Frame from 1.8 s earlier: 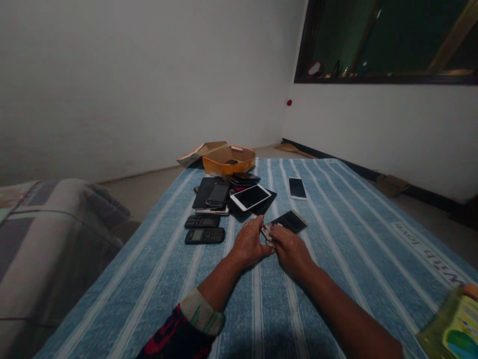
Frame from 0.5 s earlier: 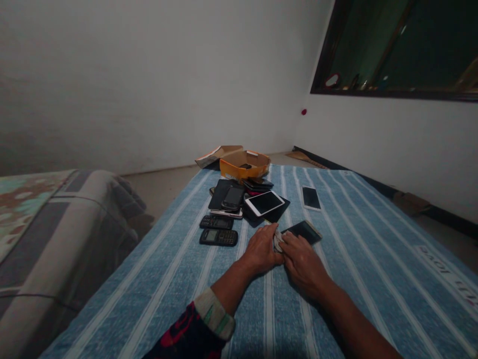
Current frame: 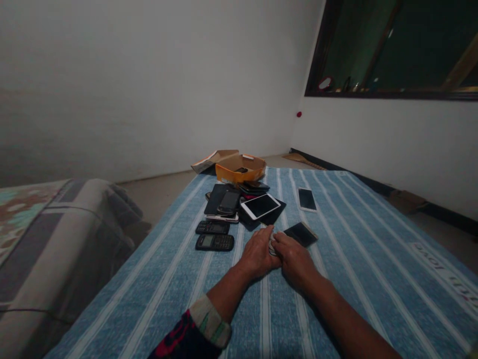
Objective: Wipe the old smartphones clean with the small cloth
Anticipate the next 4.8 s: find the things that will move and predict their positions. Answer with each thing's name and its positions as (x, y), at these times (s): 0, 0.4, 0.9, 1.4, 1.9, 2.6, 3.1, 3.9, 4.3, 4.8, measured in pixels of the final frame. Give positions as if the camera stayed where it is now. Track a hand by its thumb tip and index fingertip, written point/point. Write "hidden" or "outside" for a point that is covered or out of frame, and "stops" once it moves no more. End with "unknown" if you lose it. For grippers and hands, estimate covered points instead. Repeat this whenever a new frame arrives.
black smartphone with gold trim: (294, 237) (296, 235) (301, 234) (306, 239) (309, 241) (312, 242) (311, 245) (304, 249) stops
small white cloth: (273, 245) (275, 241) (280, 235) (285, 244) (286, 248) (289, 249) (289, 254) (312, 243) (298, 251) (303, 248)
left hand: (280, 262)/(277, 227) (282, 255)/(277, 226) (285, 254)/(284, 226) (289, 257)/(289, 228) (291, 259)/(292, 231) (292, 264)/(294, 234) (293, 270)/(295, 239) (294, 271)/(294, 237) stops
right hand: (280, 252)/(267, 247) (277, 252)/(271, 250) (284, 254)/(278, 254) (290, 259)/(282, 258) (294, 261)/(284, 260) (293, 263)/(284, 261) (296, 269)/(282, 258) (321, 259)/(307, 248) (308, 266)/(296, 254) (311, 261)/(300, 250)

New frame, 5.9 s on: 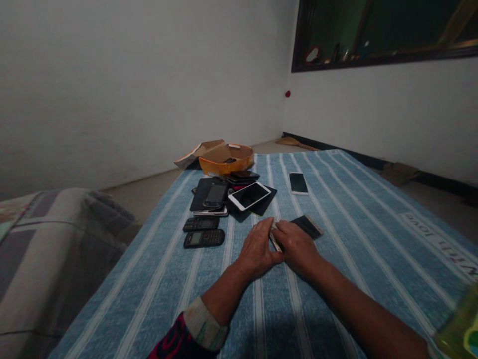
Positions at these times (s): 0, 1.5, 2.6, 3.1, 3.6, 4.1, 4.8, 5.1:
small white cloth: (275, 230) (273, 234) (273, 237) (272, 239) (273, 240) (276, 244) (282, 250) (282, 251)
right hand: (277, 239)/(272, 235) (274, 242)/(270, 242) (279, 248)/(271, 247) (278, 248)/(271, 250) (281, 251)/(275, 254) (282, 251)/(273, 248) (284, 255)/(286, 262) (284, 252)/(283, 259)

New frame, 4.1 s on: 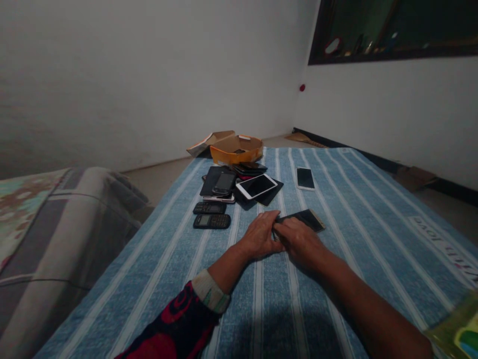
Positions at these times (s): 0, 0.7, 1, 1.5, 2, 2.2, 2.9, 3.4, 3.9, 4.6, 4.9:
small white cloth: (278, 232) (282, 238) (282, 240) (283, 240) (281, 236) (280, 235) (277, 230) (277, 225) (298, 216) stops
left hand: (285, 248)/(280, 213) (286, 250)/(283, 215) (285, 252)/(283, 215) (286, 252)/(284, 215) (289, 256)/(284, 216) (288, 256)/(284, 215) (286, 253)/(282, 213) (285, 250)/(282, 213) (289, 246)/(283, 214) (288, 245)/(282, 215) (280, 228)/(270, 222)
right hand: (283, 239)/(274, 236) (284, 243)/(285, 250) (284, 240)/(283, 247) (285, 242)/(285, 249) (285, 244)/(285, 249) (285, 245)/(285, 249) (283, 240)/(281, 240) (280, 229)/(279, 229) (304, 216)/(301, 218) stops

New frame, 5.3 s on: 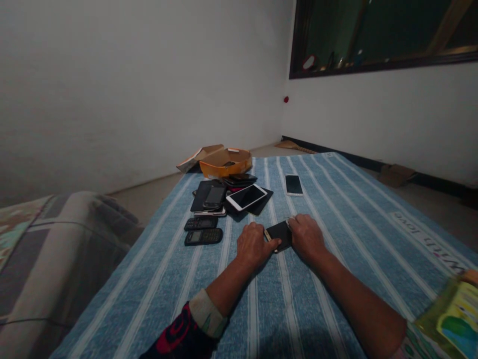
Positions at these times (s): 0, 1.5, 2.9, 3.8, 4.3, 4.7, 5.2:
small white cloth: (289, 222) (286, 218) (284, 225) (277, 231) (274, 230) (292, 216) (292, 218)
left hand: (277, 240)/(265, 238) (275, 243)/(266, 241) (274, 239)/(274, 237) stops
right hand: (292, 227)/(289, 227) (288, 225)/(284, 222) (286, 227)/(280, 229) (281, 233)/(274, 234) (278, 234)/(271, 236) (296, 220)/(289, 222) (296, 221)/(290, 227)

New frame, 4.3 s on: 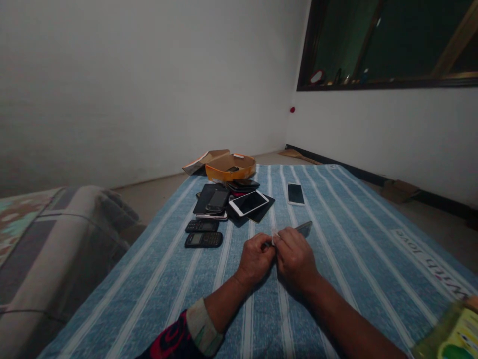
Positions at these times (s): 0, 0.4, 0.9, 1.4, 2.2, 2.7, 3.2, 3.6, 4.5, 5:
small white cloth: (275, 238) (294, 226) (294, 228) (291, 229) (289, 231) (290, 231) (278, 239) (275, 242) (306, 228) (309, 229)
right hand: (279, 243)/(272, 245) (297, 230)/(290, 232) (297, 232)/(291, 237) (294, 233)/(288, 237) (293, 234)/(286, 238) (293, 234)/(287, 239) (281, 241)/(276, 247) (279, 245)/(272, 250) (311, 226)/(302, 224) (310, 220)/(305, 217)

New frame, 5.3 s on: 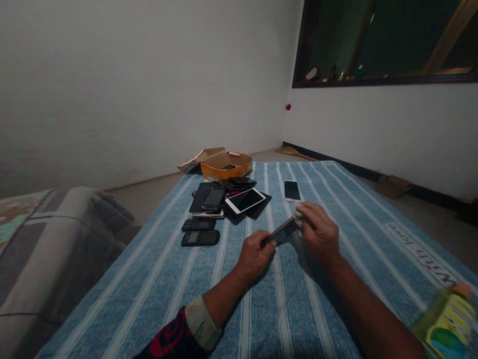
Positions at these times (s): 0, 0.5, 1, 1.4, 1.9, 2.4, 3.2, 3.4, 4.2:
black smartphone with gold trim: (284, 231) (271, 235) (272, 237) (273, 236) stops
small white cloth: (299, 217) (269, 227) (273, 229) (275, 227) (280, 221) (277, 223) (274, 222) (276, 225) (282, 222)
right hand: (304, 217)/(293, 210) (278, 236)/(264, 229) (283, 230)/(269, 227) (284, 229)/(270, 227) (288, 225)/(276, 220) (286, 227)/(273, 221) (284, 228)/(270, 223) (284, 228)/(270, 224) (286, 225)/(274, 220)

